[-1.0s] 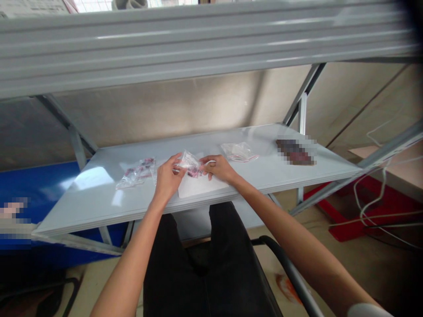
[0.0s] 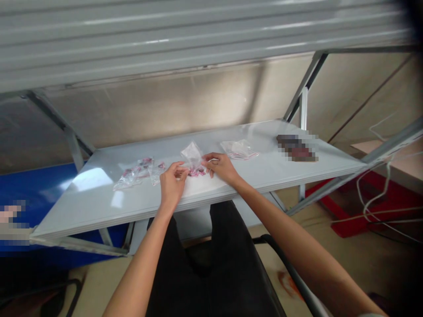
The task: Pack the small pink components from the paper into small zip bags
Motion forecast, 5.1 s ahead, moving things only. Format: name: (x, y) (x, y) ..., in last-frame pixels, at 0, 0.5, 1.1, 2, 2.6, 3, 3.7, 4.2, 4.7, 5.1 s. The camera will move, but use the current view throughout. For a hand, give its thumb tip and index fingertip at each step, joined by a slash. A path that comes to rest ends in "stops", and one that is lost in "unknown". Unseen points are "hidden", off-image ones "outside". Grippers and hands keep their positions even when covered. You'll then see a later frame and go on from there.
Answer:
small clear zip bag: (192, 156) (230, 141) hidden hidden hidden hidden hidden hidden hidden hidden
small clear zip bag: (157, 172) (157, 172) (155, 175) (177, 220) (188, 221) (194, 214) (181, 166) (184, 162) stops
left hand: (188, 173)/(187, 165) (180, 184)/(183, 177) (153, 181)/(157, 179) (185, 235)/(188, 236) (182, 228)/(184, 238) (187, 222)/(182, 205) (181, 170)/(175, 161) (175, 162)/(175, 156) (177, 160)/(174, 154) (173, 163)/(170, 158)
right hand: (200, 164)/(202, 162) (239, 144)/(241, 143) (203, 161)/(197, 160) (181, 225)/(189, 234) (200, 228)/(205, 238) (204, 210)/(201, 210) (190, 161)/(191, 161) (193, 162)/(194, 160) (193, 164)/(196, 164) (194, 165)/(198, 165)

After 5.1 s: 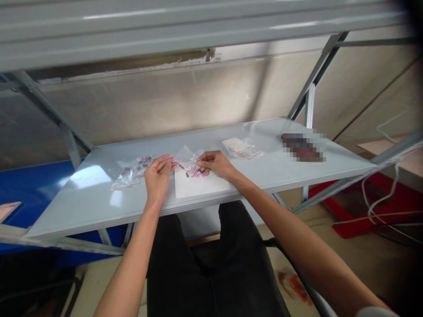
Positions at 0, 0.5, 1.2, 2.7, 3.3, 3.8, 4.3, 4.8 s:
small clear zip bag: (186, 158) (187, 156) (188, 156) (242, 146) (241, 144) hidden hidden hidden
small clear zip bag: (124, 179) (124, 179) (124, 179) hidden (129, 176) (128, 194) (195, 228) (209, 253)
left hand: (173, 161)/(171, 156) (179, 167)/(174, 157) (188, 168)/(181, 155) (142, 181)/(147, 173) (134, 183)/(135, 184) (132, 184)/(130, 182) (189, 225)/(194, 222) (207, 254)/(212, 266)
right hand: (196, 163)/(200, 164) (197, 164)/(200, 164) (195, 166)/(199, 165) (248, 141)/(250, 140) (232, 160)/(231, 151) (197, 186)/(194, 183) (201, 229)/(201, 239) (202, 242)/(215, 257)

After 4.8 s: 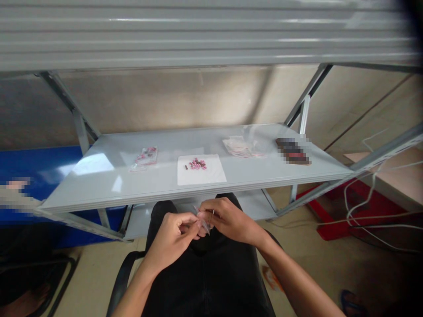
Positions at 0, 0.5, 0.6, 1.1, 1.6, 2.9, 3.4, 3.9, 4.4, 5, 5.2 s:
small clear zip bag: (204, 225) (196, 213) (195, 201) (191, 165) (189, 157) (194, 149) (195, 148) (200, 143) hidden hidden hidden
small clear zip bag: (141, 160) (141, 160) (141, 160) (141, 160) (141, 160) (141, 160) (141, 160) (141, 160) (146, 161) (183, 209) (187, 215)
left hand: (203, 224)/(206, 234) (188, 212)/(187, 218) (185, 207)/(181, 200) (191, 178)/(186, 174) (187, 163)/(181, 159) (189, 161)/(184, 152) (193, 161)/(190, 154) (179, 162)/(180, 156) (147, 167)/(147, 162) (179, 197)/(180, 196) (186, 202)/(187, 202)
right hand: (200, 215)/(209, 226) (206, 203)/(207, 209) (209, 196)/(205, 202) (204, 164)/(201, 169) (197, 159)/(197, 149) (200, 154)/(200, 153) (200, 155)/(201, 153) (207, 149)/(209, 150) unknown

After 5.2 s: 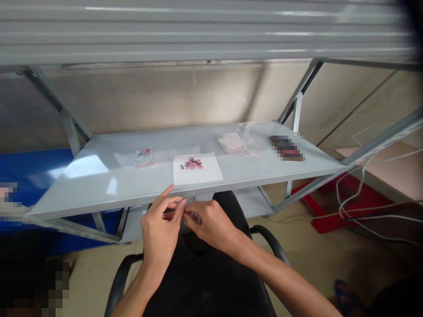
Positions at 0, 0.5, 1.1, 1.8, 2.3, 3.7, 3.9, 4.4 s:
small clear zip bag: (184, 216) (193, 216) (189, 209) (179, 167) (181, 155) (185, 150) (184, 149) (182, 146)
left hand: (182, 202)/(184, 202) (194, 216)/(195, 220) (180, 215)/(181, 225) (178, 178)/(175, 179) (178, 160)/(174, 159) (185, 164)/(183, 157) (185, 162)/(181, 153) (183, 160)/(179, 151)
right hand: (185, 213)/(187, 222) (187, 208)/(192, 218) (200, 208)/(202, 216) (189, 159)/(192, 158) (190, 157)/(194, 151) (193, 154)/(196, 154) stops

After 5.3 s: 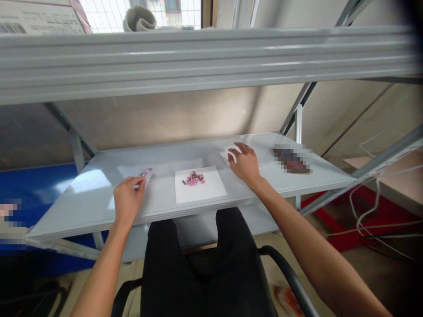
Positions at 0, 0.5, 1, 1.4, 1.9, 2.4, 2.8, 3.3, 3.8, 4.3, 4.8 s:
small clear zip bag: (145, 177) (185, 223) (205, 233) (197, 240) (204, 239) (196, 196) (188, 177) (191, 172) (194, 170) (193, 167) (194, 165)
left hand: (146, 181)/(148, 180) (184, 232)/(192, 225) (202, 241)/(210, 233) (202, 248)/(205, 261) (194, 248)/(195, 251) (192, 212)/(188, 202) (186, 188)/(179, 184) (187, 181)/(181, 178) (187, 176)/(186, 173) (183, 173)/(183, 170) (191, 182)/(191, 172)
right hand: (232, 154)/(228, 152) (179, 228)/(182, 233) (206, 234)/(208, 244) (203, 240)/(208, 254) (211, 232)/(210, 236) (208, 203)/(210, 195) (199, 175)/(199, 179) (201, 172)/(205, 169) (201, 170)/(203, 168) stops

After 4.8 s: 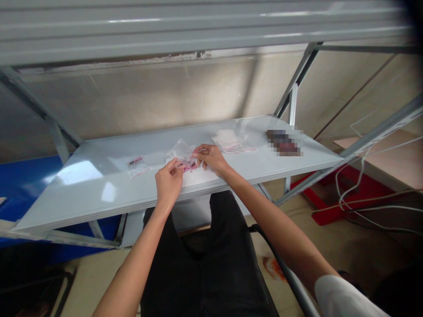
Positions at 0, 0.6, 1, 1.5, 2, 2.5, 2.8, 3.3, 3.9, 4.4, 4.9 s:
small clear zip bag: (183, 151) (191, 141) (200, 140) (237, 136) hidden hidden hidden hidden hidden hidden hidden
small clear zip bag: (137, 166) (137, 166) (137, 166) (137, 166) (137, 166) (137, 166) (137, 166) (136, 166) (159, 183) (191, 218) (185, 208)
left hand: (180, 169)/(180, 158) (209, 199)/(220, 185) (205, 192)/(215, 183) (206, 181)/(214, 182) (194, 177)/(199, 175) (189, 175)/(194, 170) (187, 176)/(189, 172) (158, 170)/(161, 168) (153, 194)/(154, 192) (187, 223)/(185, 210) (188, 222)/(190, 219)
right hand: (191, 155)/(195, 155) (200, 149)/(204, 150) (204, 146)/(207, 148) (234, 135)/(235, 129) (199, 182)/(199, 178) (208, 177)/(204, 180) (211, 176)/(205, 177) (196, 166)/(189, 166) (164, 190)/(162, 194) (188, 217)/(185, 223) (187, 216)/(184, 218)

